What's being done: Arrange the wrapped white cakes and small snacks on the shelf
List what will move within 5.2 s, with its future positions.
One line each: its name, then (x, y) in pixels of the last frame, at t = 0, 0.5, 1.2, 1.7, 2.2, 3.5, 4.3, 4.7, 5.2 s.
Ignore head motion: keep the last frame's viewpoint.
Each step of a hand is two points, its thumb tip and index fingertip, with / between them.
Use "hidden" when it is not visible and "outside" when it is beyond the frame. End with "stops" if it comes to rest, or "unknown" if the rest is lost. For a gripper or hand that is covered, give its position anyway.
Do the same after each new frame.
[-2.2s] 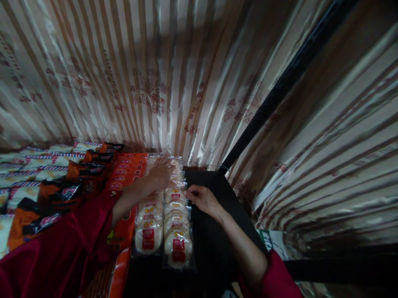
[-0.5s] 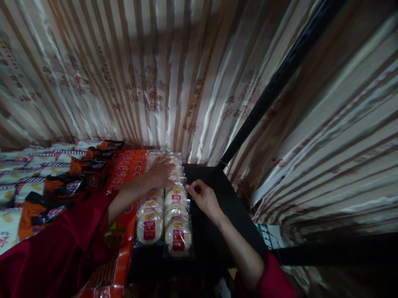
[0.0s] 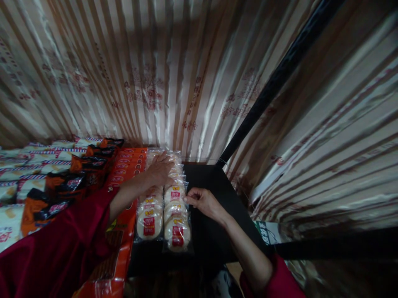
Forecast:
wrapped white cake with red label: (178, 234) (178, 234) (178, 234) (178, 232) (177, 224) (176, 219) (176, 222) (178, 226) (178, 226)
left hand: (172, 182)/(174, 166) (172, 183)/(174, 166) (174, 195)/(178, 171) (173, 194)/(175, 173) (172, 194)/(175, 173) (186, 246)/(187, 223) (178, 244)/(180, 221) (157, 162)/(153, 152) (162, 158)/(160, 151)
right hand: (183, 199)/(189, 203) (181, 194)/(187, 197) (187, 196)/(193, 201) (183, 214)/(188, 219) (185, 209)/(188, 213) (190, 204)/(190, 204) (157, 165)/(161, 157) (166, 159)/(168, 155) (166, 160)/(167, 154)

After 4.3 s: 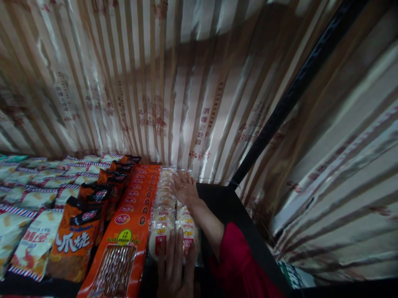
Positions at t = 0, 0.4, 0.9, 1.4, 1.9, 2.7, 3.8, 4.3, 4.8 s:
left hand: (190, 268)/(192, 241) (170, 180)/(167, 169) (174, 175)/(172, 168) (174, 177)/(171, 171) (174, 174)/(171, 167) (174, 175)/(173, 171) (177, 185)/(172, 176) (174, 188)/(170, 180) (173, 184)/(170, 177)
right hand: (170, 183)/(174, 174) (179, 177)/(180, 173) (178, 178)/(179, 172) (178, 178)/(179, 173) (178, 174)/(179, 169) (177, 174)/(178, 171) (180, 184)/(180, 178) (178, 187)/(179, 181) (177, 185)/(178, 179)

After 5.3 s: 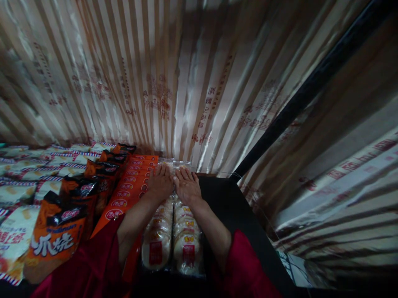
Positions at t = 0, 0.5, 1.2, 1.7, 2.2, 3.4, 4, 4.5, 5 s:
left hand: (171, 177)/(169, 169) (173, 178)/(169, 169) (172, 182)/(168, 171) (171, 181)/(167, 171) (170, 176)/(166, 166) (172, 176)/(167, 168) (180, 182)/(176, 171) unknown
right hand: (175, 177)/(176, 171) (175, 177)/(178, 170) (176, 181)/(179, 173) (175, 181)/(178, 172) (174, 176)/(176, 169) (178, 175)/(179, 169) (185, 172)/(185, 169) (184, 171)/(184, 169) (174, 179)/(175, 169)

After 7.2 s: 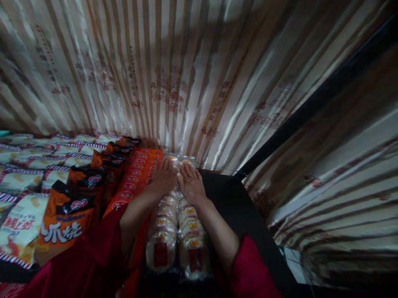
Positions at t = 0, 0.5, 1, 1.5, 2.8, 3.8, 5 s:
left hand: (175, 173)/(173, 164) (177, 176)/(173, 165) (178, 182)/(175, 172) (177, 183)/(175, 173) (177, 187)/(175, 174) (180, 190)/(177, 177) (185, 279)/(191, 247)
right hand: (178, 174)/(180, 167) (179, 176)/(182, 169) (182, 179)/(183, 171) (180, 181)/(182, 173) (179, 183)/(179, 176) (182, 185)/(182, 175) (210, 282)/(211, 254)

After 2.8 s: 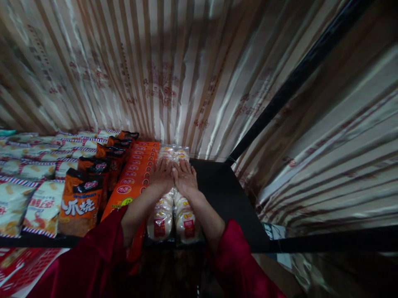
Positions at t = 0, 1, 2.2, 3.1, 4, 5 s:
wrapped white cake with red label: (188, 227) (188, 227) (189, 231) (208, 230) (214, 185) (199, 159)
left hand: (173, 172)/(171, 163) (175, 174)/(173, 164) (181, 240)/(185, 217) (202, 241)/(209, 222) (212, 210)/(213, 194) (207, 179)/(202, 171)
right hand: (174, 169)/(175, 164) (177, 170)/(177, 162) (200, 240)/(201, 222) (214, 239)/(216, 233) (219, 188)/(219, 187) (205, 163)/(204, 161)

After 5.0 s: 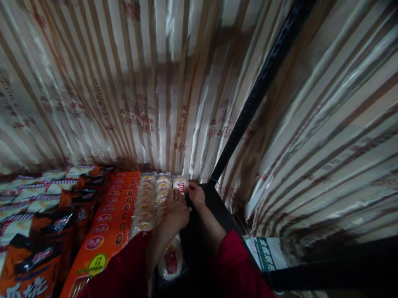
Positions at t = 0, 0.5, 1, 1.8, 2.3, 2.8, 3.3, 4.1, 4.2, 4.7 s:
wrapped white cake with red label: (134, 285) (134, 285) (134, 285) (134, 285) (134, 285) (134, 285) (136, 277) (136, 280) (136, 282) (141, 292)
left hand: (190, 207)/(184, 197) (188, 207)/(183, 197) (187, 206)/(181, 195) (184, 205)/(183, 193) (186, 220)/(185, 205) (177, 265)/(177, 235) outside/(135, 264) outside/(132, 273) outside/(130, 274) outside/(137, 284)
right hand: (187, 188)/(186, 185) (185, 186)/(184, 185) (185, 187)/(184, 184) (184, 188)/(184, 183) (188, 196)/(186, 191) (183, 233)/(178, 225) (151, 293)/(145, 277) outside/(150, 274) outside/(149, 274) outside/(153, 285)

